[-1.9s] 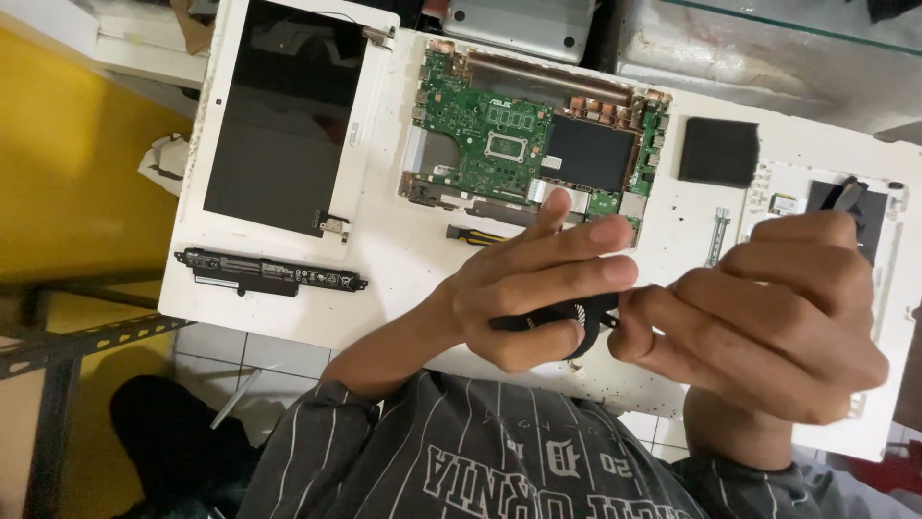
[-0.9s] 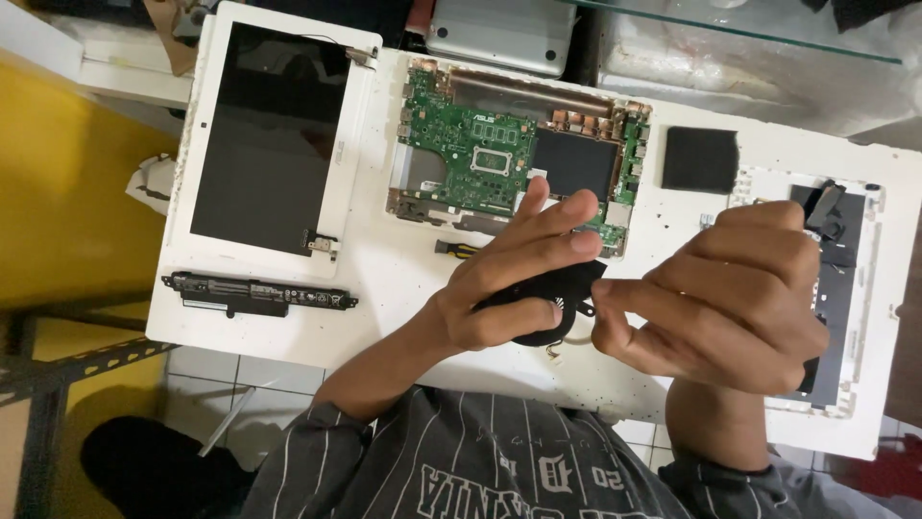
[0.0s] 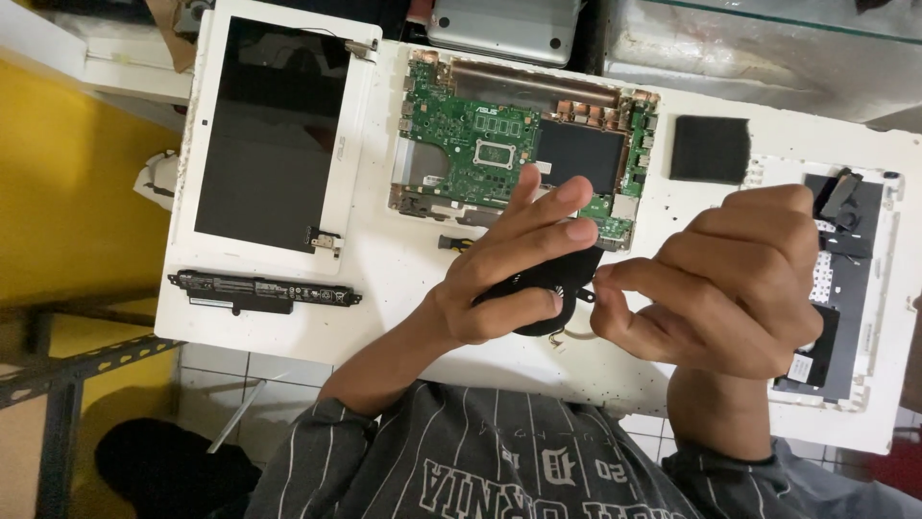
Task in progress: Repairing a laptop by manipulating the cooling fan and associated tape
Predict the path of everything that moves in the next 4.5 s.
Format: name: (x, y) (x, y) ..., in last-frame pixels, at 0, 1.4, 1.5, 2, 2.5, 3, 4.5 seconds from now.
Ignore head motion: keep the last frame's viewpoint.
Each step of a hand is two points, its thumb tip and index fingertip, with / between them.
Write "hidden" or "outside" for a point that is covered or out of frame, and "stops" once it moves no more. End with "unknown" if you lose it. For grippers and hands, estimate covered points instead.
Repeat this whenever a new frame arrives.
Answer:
black laptop cooling fan: (549, 285) (551, 282) (553, 292) (521, 302) (513, 324) (513, 324) (523, 293)
small piece of clear tape: hidden hidden hidden (606, 331) (597, 324) (590, 323) (606, 293)
left hand: (562, 296)/(548, 303) (511, 333)/(541, 300) (513, 343)/(549, 312) (547, 333)/(535, 296) (584, 313)/(590, 310) (584, 310)/(586, 303) (602, 289)/(594, 284)
right hand: (598, 269)/(617, 271) (709, 318)/(716, 346) (654, 322)/(664, 334) (615, 323)/(610, 302) (605, 314)/(605, 297) (597, 308)/(597, 298) (626, 350)/(633, 355)

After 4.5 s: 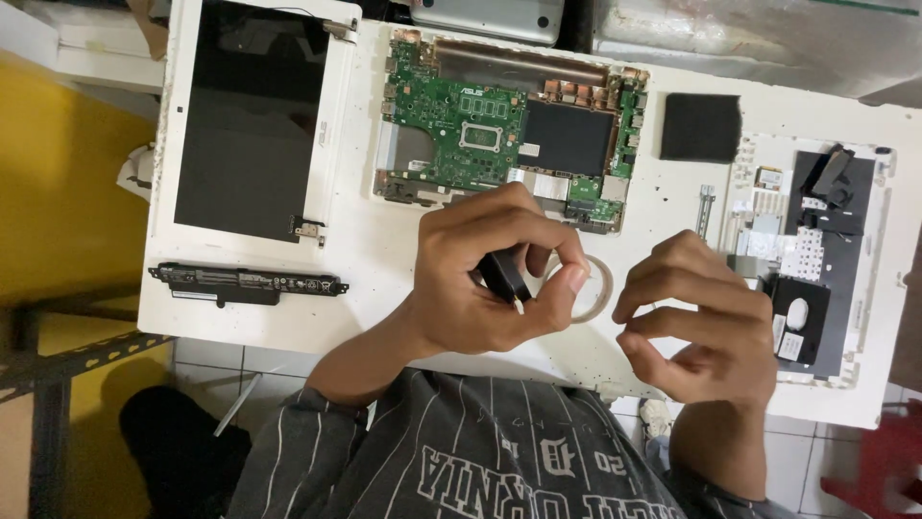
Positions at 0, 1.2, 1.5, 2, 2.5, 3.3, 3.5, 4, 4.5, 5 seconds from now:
black laptop cooling fan: (503, 274) (549, 267) (551, 264) (557, 274) (552, 271) (542, 279) (540, 288) (536, 299) (530, 275) (520, 265)
small piece of clear tape: (588, 271) hidden hidden (646, 272) (656, 275) (593, 299) (577, 304) (569, 310) (572, 292) (575, 274)
left hand: (583, 267)/(576, 263) (634, 263)/(623, 258) (634, 262)/(623, 256) (642, 268)/(632, 260) (649, 286)/(631, 255) (597, 339)/(559, 269) (589, 366)/(561, 274) (573, 386)/(552, 279) (566, 334)/(553, 263) (560, 319)/(544, 254)
right hand: (613, 331)/(621, 336) (717, 279)/(743, 279) (758, 241)/(816, 226) (659, 275)/(671, 263) (670, 266)/(671, 259) (585, 298)/(594, 291) (587, 299)/(593, 294) (583, 300)/(597, 297) (586, 289)/(601, 284) (582, 284)/(598, 277)

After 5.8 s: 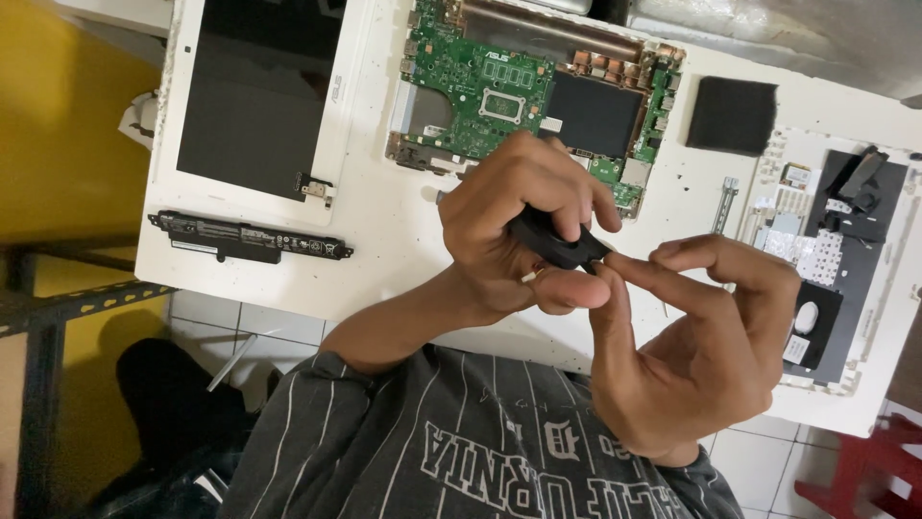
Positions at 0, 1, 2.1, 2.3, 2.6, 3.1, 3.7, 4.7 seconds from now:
black laptop cooling fan: (555, 242) (557, 205) (549, 201) (544, 204) (535, 206) (544, 219) (543, 202) (541, 193)
small piece of clear tape: (605, 252) (597, 250) (586, 255) (587, 255) (579, 253) hidden hidden hidden
left hand: (596, 306)/(578, 233) (605, 216)/(581, 209) (591, 209)/(579, 209) (587, 223)/(576, 214) (581, 222)/(568, 212) (588, 241)/(575, 225) (582, 214)/(566, 211) (583, 191)/(567, 201)
right hand: (606, 262)/(630, 255) (600, 248)/(622, 233) (607, 273)/(623, 290) (607, 265)/(610, 274) (590, 271)/(596, 273) (612, 251)/(611, 236) (584, 243)/(593, 229) (601, 229)/(594, 227)

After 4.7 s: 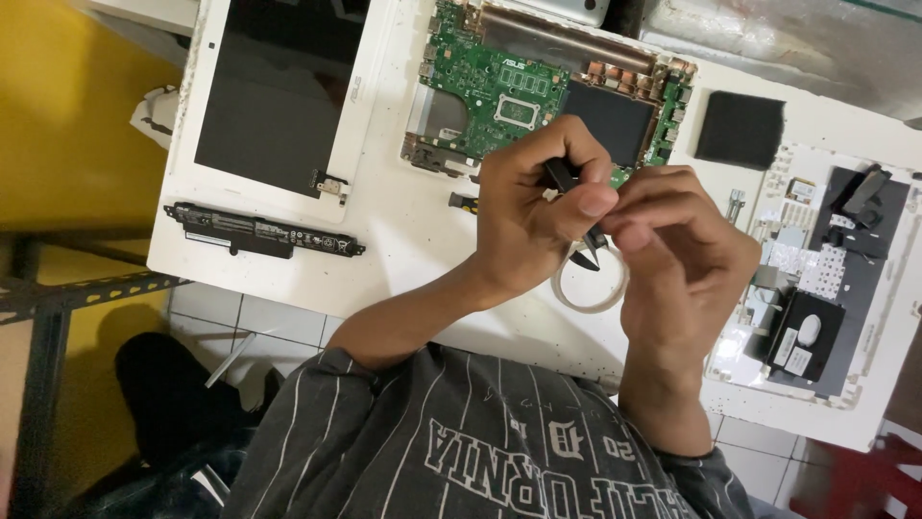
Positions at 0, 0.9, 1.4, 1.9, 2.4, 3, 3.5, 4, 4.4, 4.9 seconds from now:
black laptop cooling fan: (568, 187) (594, 195) (561, 180) (538, 165) (540, 169) (538, 171) (536, 171) (539, 174) stops
small black screwdriver: hidden (708, 258) (706, 268) (642, 241) (639, 235) (640, 236) (637, 237) (646, 246) (639, 255) (638, 264)
left hand: (612, 185)/(591, 197) (623, 180)/(605, 195) (592, 165)/(581, 182) (571, 149)/(559, 166) (565, 151)/(559, 168) (570, 150)/(557, 176) (569, 152)/(557, 178) (583, 161)/(563, 178) (579, 162)/(562, 182) (579, 169)/(560, 186)
right hand: (621, 226)/(613, 224) (703, 275)/(697, 276) (685, 269)/(690, 253) (635, 230)/(642, 224) (634, 228)/(644, 220) (631, 231)/(646, 227) (637, 240)/(652, 236) (641, 244)/(658, 244) (637, 253)/(656, 250) (630, 262)/(652, 258)

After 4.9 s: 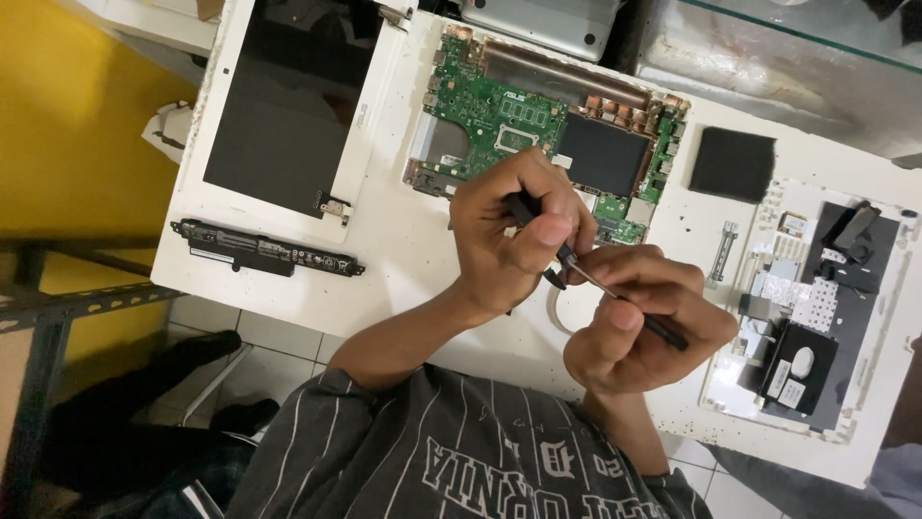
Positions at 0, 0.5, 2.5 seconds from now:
right hand: (623, 306)/(645, 301) (614, 320)/(641, 311) (645, 324)/(667, 316)

